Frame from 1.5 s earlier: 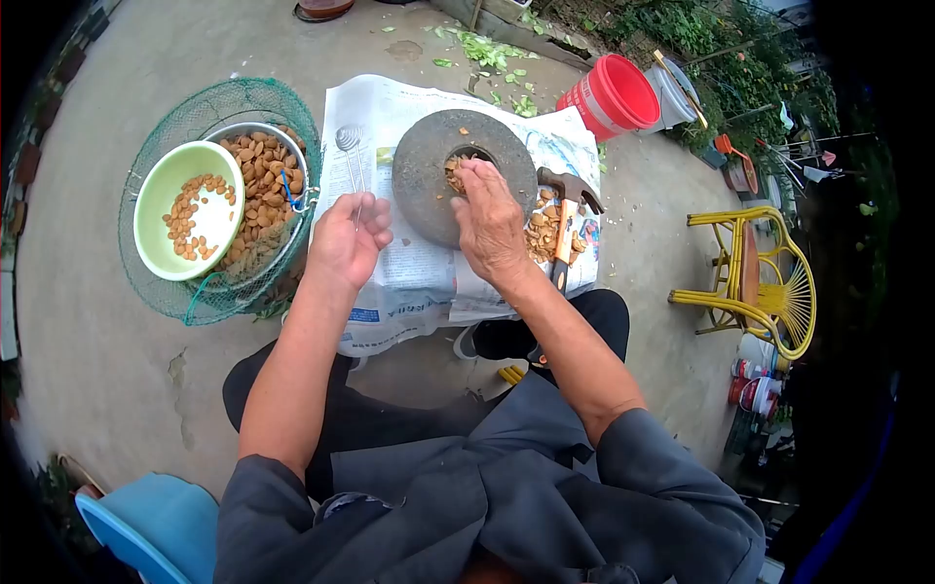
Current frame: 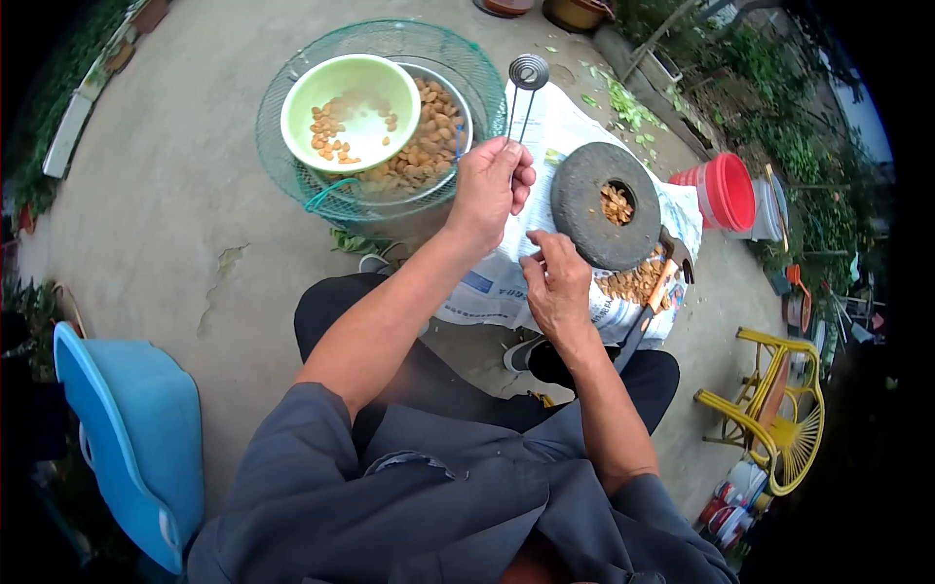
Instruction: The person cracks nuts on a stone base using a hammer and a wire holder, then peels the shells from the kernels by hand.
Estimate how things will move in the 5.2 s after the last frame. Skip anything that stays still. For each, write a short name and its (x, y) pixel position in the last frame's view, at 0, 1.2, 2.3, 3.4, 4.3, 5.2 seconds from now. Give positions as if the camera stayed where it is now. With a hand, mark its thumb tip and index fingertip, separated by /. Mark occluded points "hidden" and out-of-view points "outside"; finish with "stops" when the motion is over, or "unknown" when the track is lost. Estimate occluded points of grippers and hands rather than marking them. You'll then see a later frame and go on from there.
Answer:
coiled wire holder: (522, 102) (490, 79) (526, 79) (534, 87) stops
left hand: (518, 144)/(527, 166) (456, 118)/(467, 141) (515, 119)/(524, 138) (523, 126)/(529, 144) stops
right hand: (529, 260)/(531, 238) (426, 132)/(423, 126) (603, 163)/(597, 154) (601, 179)/(595, 165) (598, 210)/(602, 196) (614, 221)/(616, 214)

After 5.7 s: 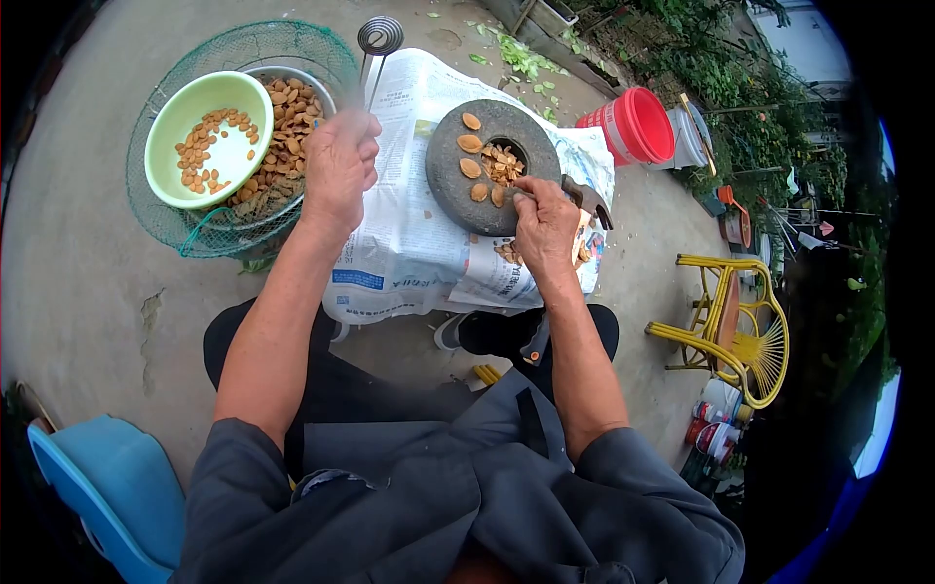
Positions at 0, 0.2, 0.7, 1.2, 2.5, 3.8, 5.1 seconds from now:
coiled wire holder: (373, 67) (373, 69) (436, 170) (510, 228) (448, 130) (465, 119) (446, 158)
claw hammer with orange and black handle: (579, 241) (579, 241) (579, 241) (564, 260) (586, 239) (581, 183) (540, 194)
left hand: (366, 116)/(375, 133) (368, 117)/(375, 134) (413, 208)/(420, 231) (492, 261)/(498, 273) (419, 149)/(412, 159) (435, 128)/(429, 147) (416, 169)/(402, 191)
right hand: (523, 198)/(519, 185) (525, 206)/(518, 184) (571, 241)/(580, 217) (544, 313)/(546, 309) (563, 309)/(563, 309) (581, 282)/(586, 273) (559, 303)/(564, 299)

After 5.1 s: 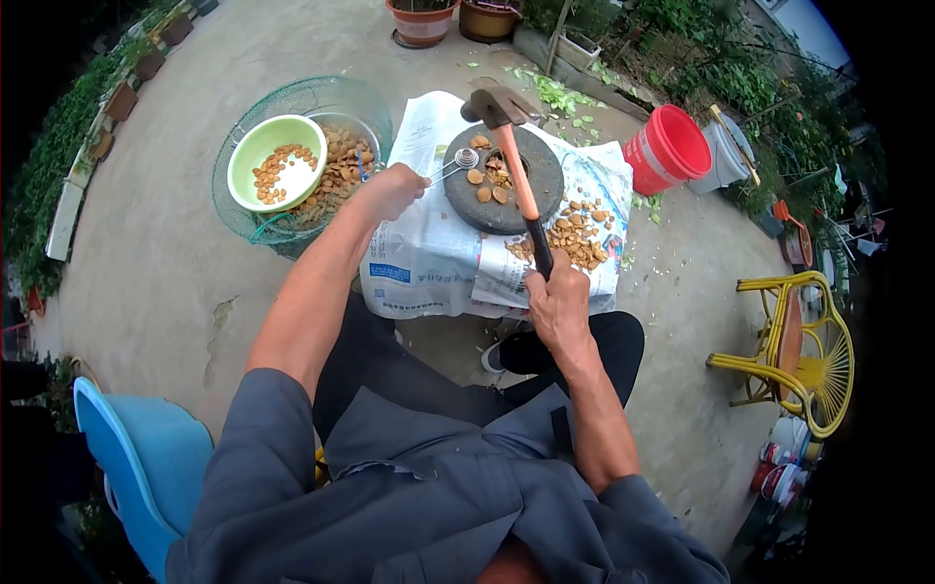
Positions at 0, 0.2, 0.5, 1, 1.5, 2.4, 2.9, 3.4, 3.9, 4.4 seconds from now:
coiled wire holder: (450, 168) (448, 160) (448, 159) (449, 169) (452, 164) (453, 189) (465, 206) stops
claw hammer with orange and black handle: (522, 184) (544, 174) (549, 192) (511, 205) (558, 201) (546, 194) (555, 233) (547, 228) (546, 241) (560, 236)
left hand: (429, 180)/(415, 195) (428, 175)/(415, 189) (426, 174)/(414, 189) (430, 181)/(419, 196) (432, 180)/(418, 200) (434, 201)/(422, 217) (450, 222)/(441, 240) stops
right hand: (540, 272)/(546, 270) (547, 267)/(557, 263) (547, 278)/(556, 270) (535, 279)/(542, 276) (551, 286)/(563, 282) (546, 285)/(555, 282) (551, 315)/(559, 307) (545, 310)/(554, 304) (547, 318)/(555, 314) (552, 322)/(561, 315)

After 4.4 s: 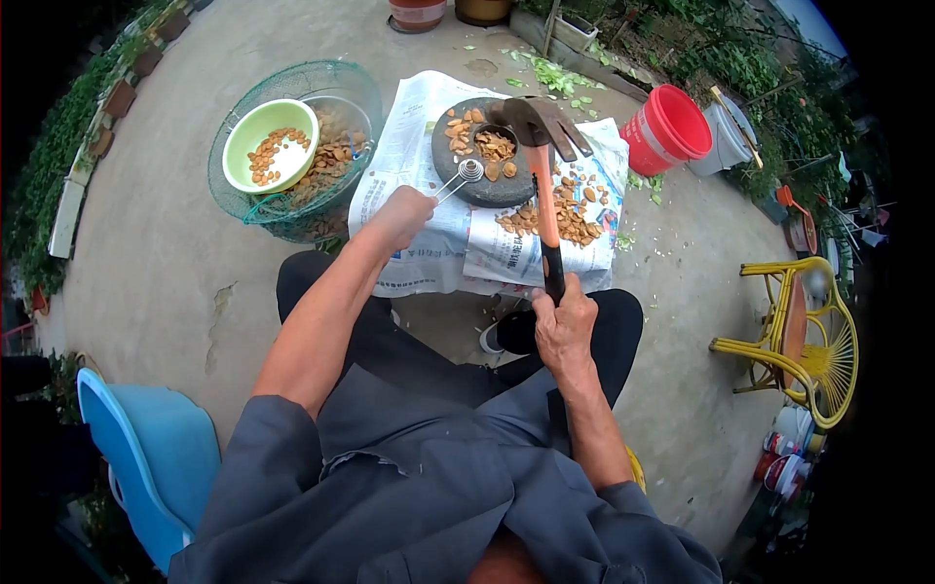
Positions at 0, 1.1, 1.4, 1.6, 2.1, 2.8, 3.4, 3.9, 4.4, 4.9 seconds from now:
coiled wire holder: (456, 182) (480, 188) (478, 188) (478, 188) (476, 177) (526, 128) (533, 138) stops
claw hammer with orange and black handle: (546, 204) (560, 211) (541, 218) (557, 208) (584, 209) (589, 234) (597, 241) (591, 244) stops
left hand: (440, 201)/(425, 217) (465, 209)/(460, 222) (462, 203)/(454, 219) (462, 204)/(454, 220) (461, 205)/(455, 219) (493, 144)/(485, 143) (498, 151)/(493, 146) (504, 151)/(496, 147) (508, 147)/(503, 136) (504, 140)/(499, 135)
right hand: (540, 292)/(550, 285) (552, 294)/(562, 290) (550, 300)/(559, 297) (553, 295)/(562, 290) (566, 297)/(576, 290) (567, 310)/(572, 313) (574, 314)/(578, 319) (569, 317)/(573, 323) stops

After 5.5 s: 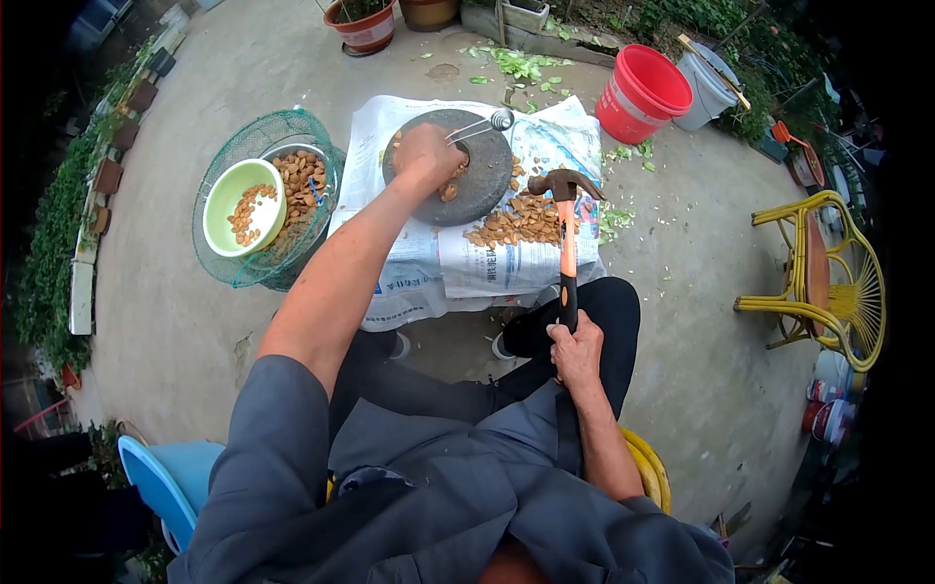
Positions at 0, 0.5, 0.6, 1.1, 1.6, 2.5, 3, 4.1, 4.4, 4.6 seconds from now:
coiled wire holder: (479, 127) (492, 142) (487, 125) (472, 198) (472, 202) (331, 210) (347, 154) (356, 144) stops
claw hammer with orange and black handle: (567, 247) (567, 246) (567, 247) (565, 256) (519, 231) (535, 222) (490, 215) stops
left hand: (456, 156)/(446, 155) (476, 162)/(464, 170) (466, 141)/(464, 157) (469, 228)/(477, 231) (472, 236)/(480, 233) (361, 216)/(362, 241) (368, 169)/(363, 204) (376, 162)/(367, 194) stops
right hand: (554, 326)/(557, 330) (554, 327)/(558, 331) (554, 328)/(559, 332) (554, 335)/(560, 338) (544, 308)/(553, 305) (516, 271)/(518, 280) (485, 181)/(484, 166) (501, 175)/(498, 166) (484, 172)/(478, 166) (483, 170)/(480, 164)

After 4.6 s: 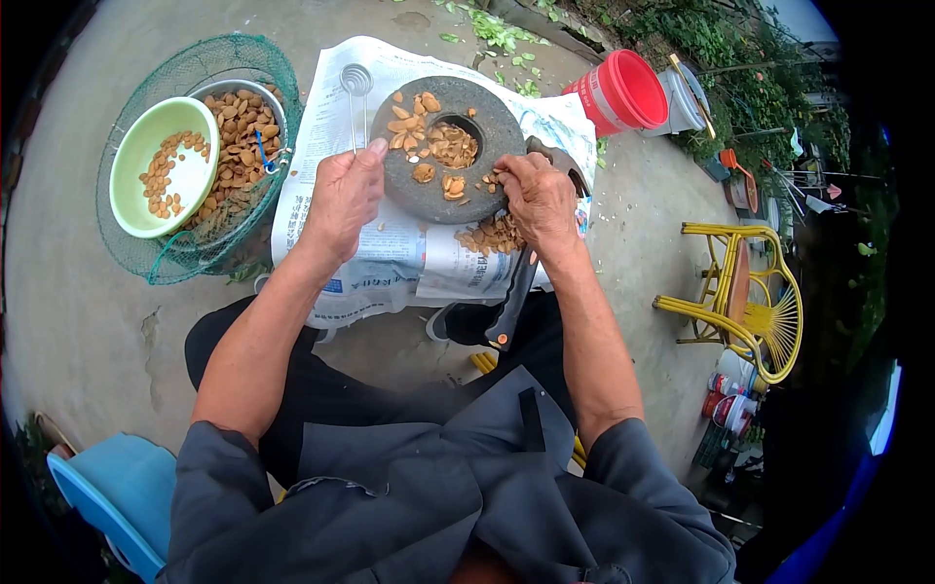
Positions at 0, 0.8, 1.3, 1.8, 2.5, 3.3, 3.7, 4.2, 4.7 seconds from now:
coiled wire holder: (358, 108) (337, 109) (324, 121) (320, 121) (315, 120) (351, 138) (352, 137) (348, 125) (341, 122)
brown nut: (424, 172) (424, 172) (424, 172) (429, 170) (436, 166) (402, 163) (402, 165) (402, 172) (405, 163)
left hand: (381, 140)/(362, 183) (366, 138)/(351, 183) (359, 148)/(352, 184) (335, 147)/(334, 179) (352, 141)/(341, 178) (382, 162)/(385, 171) (383, 162)/(388, 175) (392, 170)/(400, 167) (385, 168)/(391, 167)
right hand: (509, 175)/(506, 166) (464, 191)/(459, 182) (370, 150)/(380, 148) (245, 94)/(244, 82) (438, 180)/(443, 173) (411, 173)/(404, 171) (416, 180)/(410, 166) (409, 173)/(400, 165) (415, 163)/(402, 162)

